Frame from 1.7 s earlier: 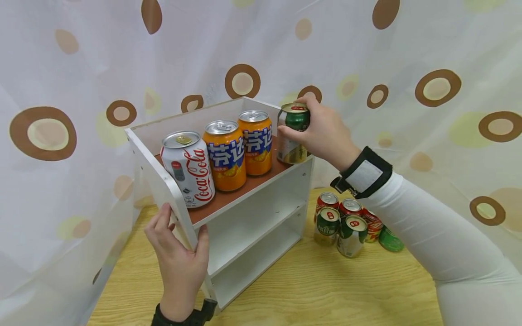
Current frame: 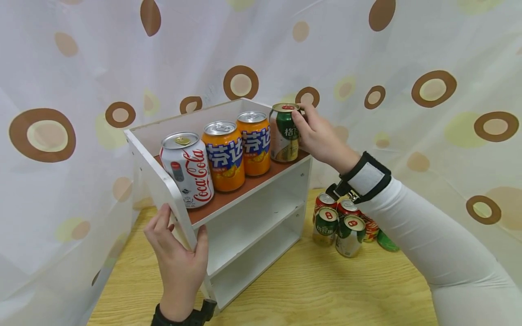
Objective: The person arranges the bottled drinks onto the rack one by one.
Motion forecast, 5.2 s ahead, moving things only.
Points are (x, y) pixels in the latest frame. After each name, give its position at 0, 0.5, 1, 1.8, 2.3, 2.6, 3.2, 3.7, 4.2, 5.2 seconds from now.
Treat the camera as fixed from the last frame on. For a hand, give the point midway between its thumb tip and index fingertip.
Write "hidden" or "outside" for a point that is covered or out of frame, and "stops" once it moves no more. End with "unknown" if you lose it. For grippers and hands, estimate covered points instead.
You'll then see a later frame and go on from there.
right hand: (297, 113) (292, 114) (294, 117) (348, 131) (371, 163) (366, 181) (357, 206) (351, 216) (351, 219) unknown

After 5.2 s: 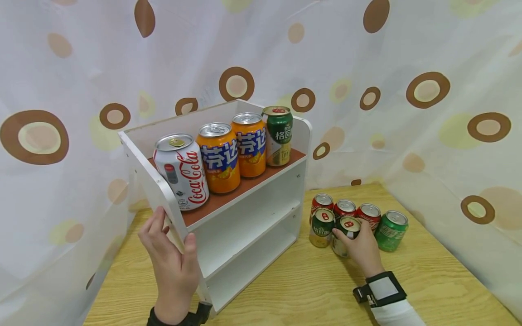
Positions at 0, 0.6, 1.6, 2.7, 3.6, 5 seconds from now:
green and gold kvass can: hidden (345, 237) (349, 235) (330, 208) (292, 199) (267, 198)

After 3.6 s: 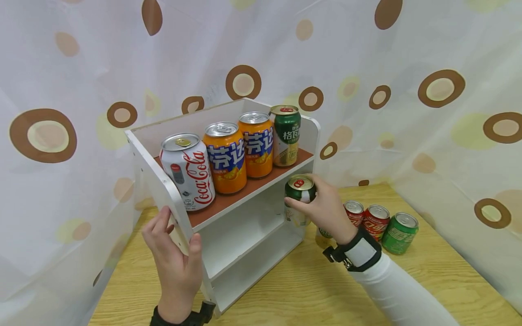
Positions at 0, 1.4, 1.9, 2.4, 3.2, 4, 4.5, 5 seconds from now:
green and gold kvass can: (299, 200) (274, 199) stops
right hand: (297, 187) (273, 184) (272, 183) (277, 193) (277, 195) (282, 195) (283, 194) (278, 198)

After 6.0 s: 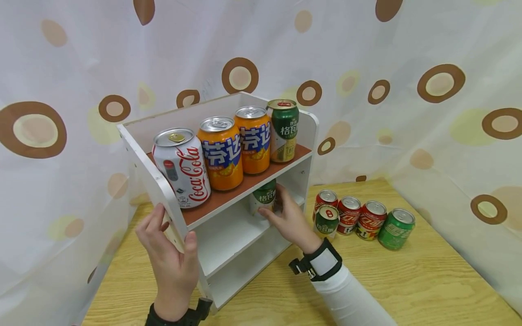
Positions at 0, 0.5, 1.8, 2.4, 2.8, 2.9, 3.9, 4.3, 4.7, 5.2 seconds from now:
green and gold kvass can: (263, 197) (262, 198) (252, 206) (241, 212) (234, 217) (232, 218) (215, 230) (210, 234) stops
right hand: (271, 195) (275, 191) (262, 200) (253, 206) (245, 211) (244, 212) (227, 223) (222, 227) (218, 230) (218, 230)

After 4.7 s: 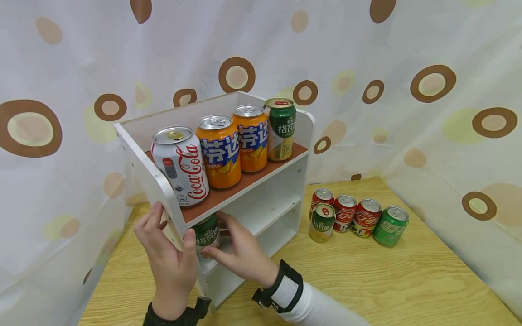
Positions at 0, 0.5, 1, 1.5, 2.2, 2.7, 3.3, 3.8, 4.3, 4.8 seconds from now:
green and gold kvass can: (322, 223) (322, 223) (322, 223) (322, 223) (320, 223) (321, 223) (321, 222) (322, 223) (325, 216) (324, 210)
right hand: (216, 228) (216, 228) (252, 215) (312, 201) (324, 208) (326, 214) (327, 217) (326, 216) (330, 208) (328, 203)

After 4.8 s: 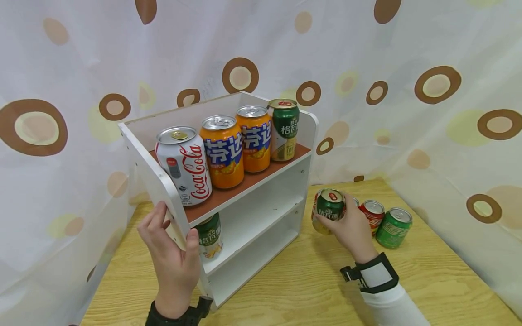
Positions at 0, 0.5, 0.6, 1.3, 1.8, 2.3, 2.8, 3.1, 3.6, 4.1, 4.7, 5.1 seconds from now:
green and gold kvass can: (327, 211) (318, 205) (315, 205) (302, 197) (289, 196) (281, 195) (274, 195) stops
right hand: (331, 204) (321, 196) (318, 196) (305, 187) (291, 186) (285, 186) (279, 183) (276, 181) (274, 180) (277, 185) stops

